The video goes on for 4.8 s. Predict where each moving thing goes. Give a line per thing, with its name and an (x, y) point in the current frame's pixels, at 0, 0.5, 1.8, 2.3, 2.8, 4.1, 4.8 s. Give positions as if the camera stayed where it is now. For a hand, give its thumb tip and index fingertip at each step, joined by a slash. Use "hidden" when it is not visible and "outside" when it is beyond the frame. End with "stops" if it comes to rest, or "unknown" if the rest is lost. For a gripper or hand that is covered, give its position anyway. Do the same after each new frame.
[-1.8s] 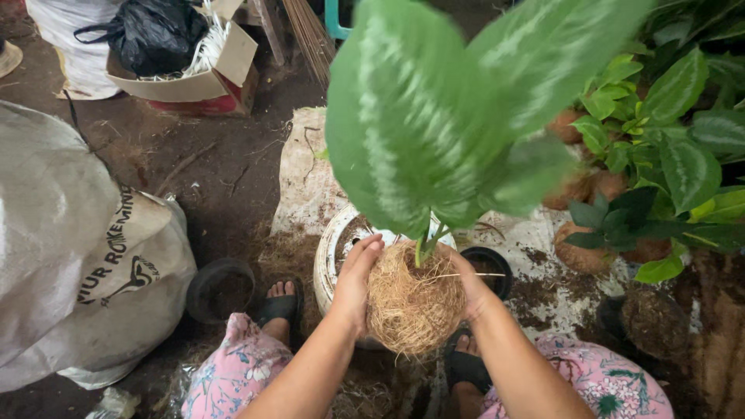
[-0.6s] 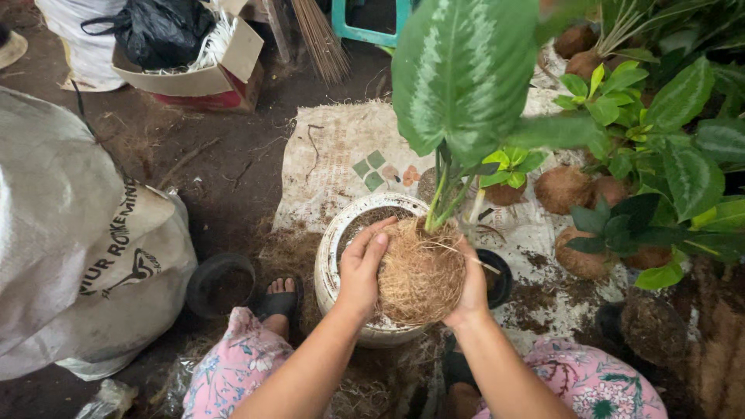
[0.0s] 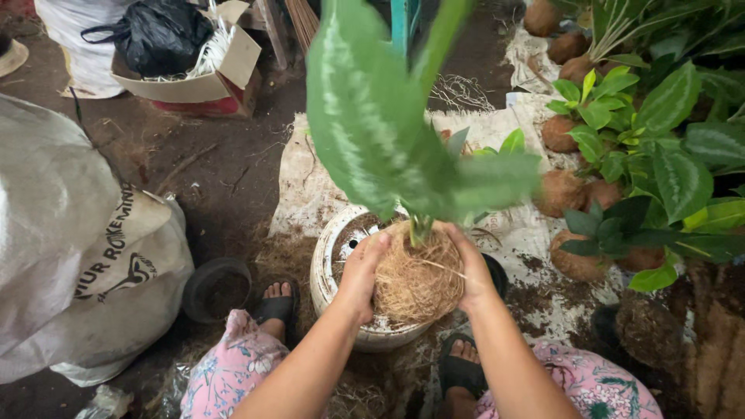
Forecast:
leafy plant with coconut-fibre root ball: (417, 265) (412, 267) (401, 278) (417, 277) (415, 253) (403, 271) (397, 253)
left hand: (385, 234)/(392, 232) (382, 242)/(380, 222) (366, 237)/(397, 246) (365, 244)/(396, 247) (327, 227)/(367, 206) (346, 244)/(378, 225) (346, 230)/(379, 230)
right hand: (453, 226)/(432, 222) (447, 230)/(422, 228) (433, 235)/(413, 229) (456, 226)/(433, 215) (463, 234)/(431, 223) (454, 236)/(429, 227) (458, 217)/(419, 205)

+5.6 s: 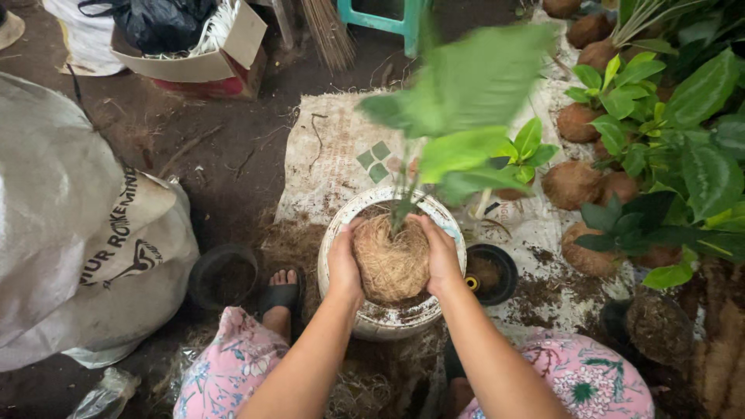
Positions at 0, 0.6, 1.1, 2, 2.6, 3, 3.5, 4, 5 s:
leafy plant with coconut-fibre root ball: (392, 251) (399, 251) (399, 251) (394, 257) (396, 241) (395, 239) (394, 246) (398, 234) (406, 233)
scissors with light blue handles: hidden hidden hidden (443, 281) (435, 209) (453, 228) (483, 261) (404, 284) (405, 292)
left hand: (346, 227)/(366, 220) (369, 234)/(363, 219) (366, 234)/(355, 222) (366, 237)/(360, 219) (390, 263)/(355, 241) (387, 259)/(353, 248) (385, 246)/(376, 236) (360, 234)/(357, 232) (333, 219)/(339, 214)
right hand: (428, 218)/(411, 217) (423, 227)/(419, 224) (435, 255)/(446, 224) (429, 290)/(437, 283) (446, 203)/(444, 197) (443, 208)/(443, 196) (477, 284)/(501, 272) (409, 286)/(399, 301) (398, 308)/(406, 311)

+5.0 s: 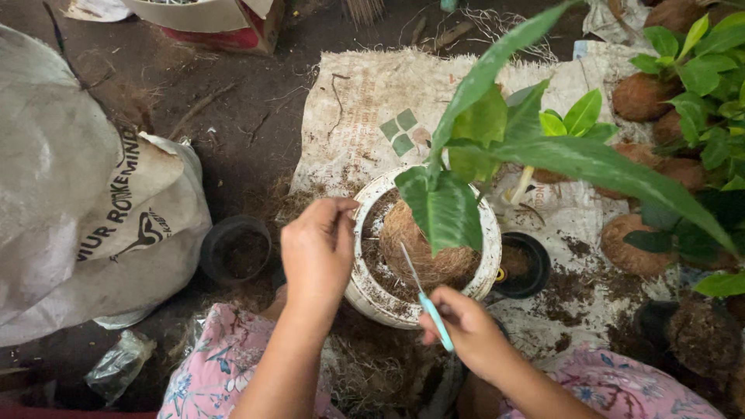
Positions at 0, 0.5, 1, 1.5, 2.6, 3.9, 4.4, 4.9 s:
scissors with light blue handles: (424, 299) (496, 282) (459, 303) hidden hidden hidden hidden hidden
left hand: (344, 216)/(351, 210) (417, 265)/(386, 204) (428, 250)/(420, 219) (416, 250)/(418, 227) (415, 254)/(417, 234) (422, 253)/(420, 226) (416, 251)/(420, 221) (421, 259)/(415, 231)
right hand: (415, 318)/(423, 321) (486, 307)/(516, 271) (455, 287)/(461, 261) (470, 298)/(472, 266) (475, 305)/(484, 261) (489, 258)/(493, 213) (496, 253)/(493, 213) (488, 242)/(488, 216)

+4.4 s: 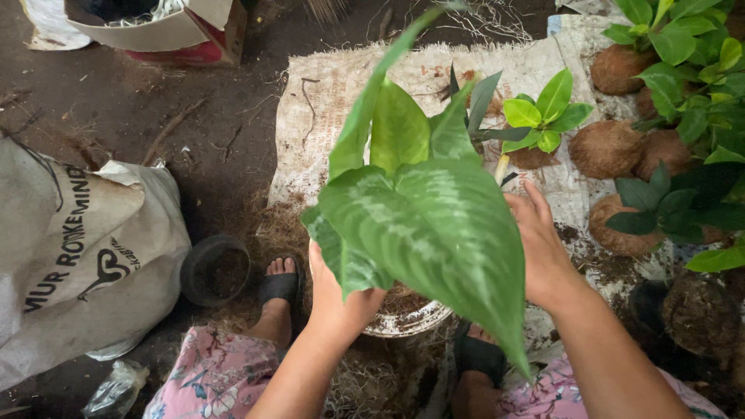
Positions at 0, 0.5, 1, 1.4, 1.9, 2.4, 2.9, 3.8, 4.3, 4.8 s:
scissors with light blue handles: hidden hidden (456, 277) (431, 280) (444, 276) (440, 278) (421, 280) (430, 278) (419, 277) (464, 279)
left hand: (386, 266)/(386, 235) (393, 273)/(383, 245) (380, 277)/(380, 254) (378, 280)/(378, 255) (321, 270)/(326, 254) (376, 280)/(365, 229) (373, 263)/(362, 237) (347, 263)/(354, 233) (369, 262)/(358, 246) (372, 281)/(358, 235)
right hand: (476, 256)/(470, 215) (466, 247)/(464, 219) (455, 255)/(460, 210) (439, 290)/(450, 238) (457, 296)/(455, 247) (441, 300)/(453, 252) (427, 301)/(432, 247) (437, 303)/(451, 264) (422, 295)/(437, 273) (469, 300)/(475, 251)

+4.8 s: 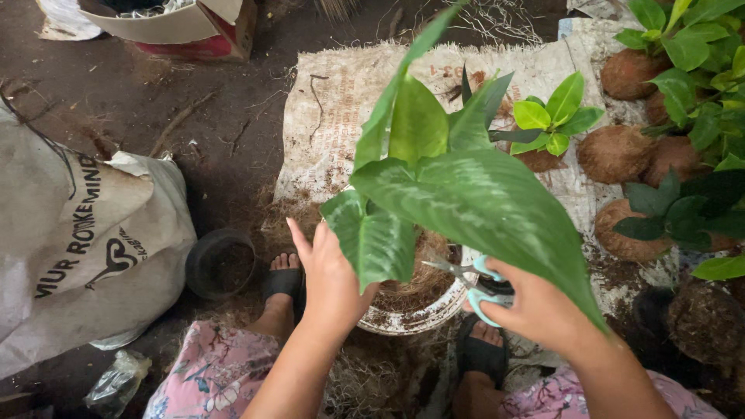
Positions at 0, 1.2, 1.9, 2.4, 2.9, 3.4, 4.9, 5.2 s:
leafy plant with coconut-fibre root ball: (405, 244) (403, 244) (402, 243) (403, 244) (398, 242) (405, 244) (387, 250) (386, 251)
scissors with light blue handles: (469, 279) (436, 275) (457, 268) (447, 267) (439, 266) (479, 289) (458, 316) (455, 294)
left hand: (378, 278)/(366, 231) (388, 273)/(374, 249) (372, 265)/(362, 224) (380, 265)/(380, 232) (369, 263)/(367, 228) (389, 269)/(367, 221) (357, 233)/(375, 219) (357, 234)/(369, 216)
right hand: (474, 301)/(481, 252) (441, 291)/(456, 269) (462, 288)/(465, 229) (457, 291)/(469, 240) (453, 289)/(462, 246) (468, 294)/(482, 244) (450, 307)/(444, 278) (442, 302)/(451, 285)

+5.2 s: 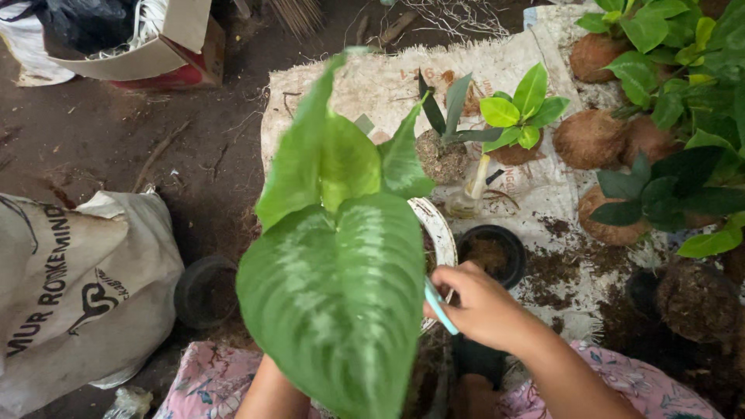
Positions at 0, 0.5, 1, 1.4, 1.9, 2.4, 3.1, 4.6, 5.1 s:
leafy plant with coconut-fibre root ball: (367, 261) (366, 260) (366, 261) (363, 261) (365, 262) (369, 260) (366, 254) (389, 255) (380, 251)
scissors with light blue handles: (435, 299) (427, 283) (418, 276) (410, 270) (415, 274) (423, 258) (421, 257) hidden hidden
left hand: (332, 249)/(344, 228) (345, 257)/(354, 234) (329, 252)/(336, 227) (333, 253)/(338, 228) (341, 254)/(344, 229) (341, 259)/(343, 234) (342, 266)/(343, 239) (368, 269)/(360, 241) (387, 299)/(358, 233)
right hand: (423, 308)/(432, 289) (416, 312)/(438, 269) (418, 304)/(440, 259) (404, 299)/(434, 262) (422, 297)/(437, 272) (423, 287)/(436, 241) (427, 276)/(433, 236) (467, 211)/(478, 167) (485, 226)/(492, 179)

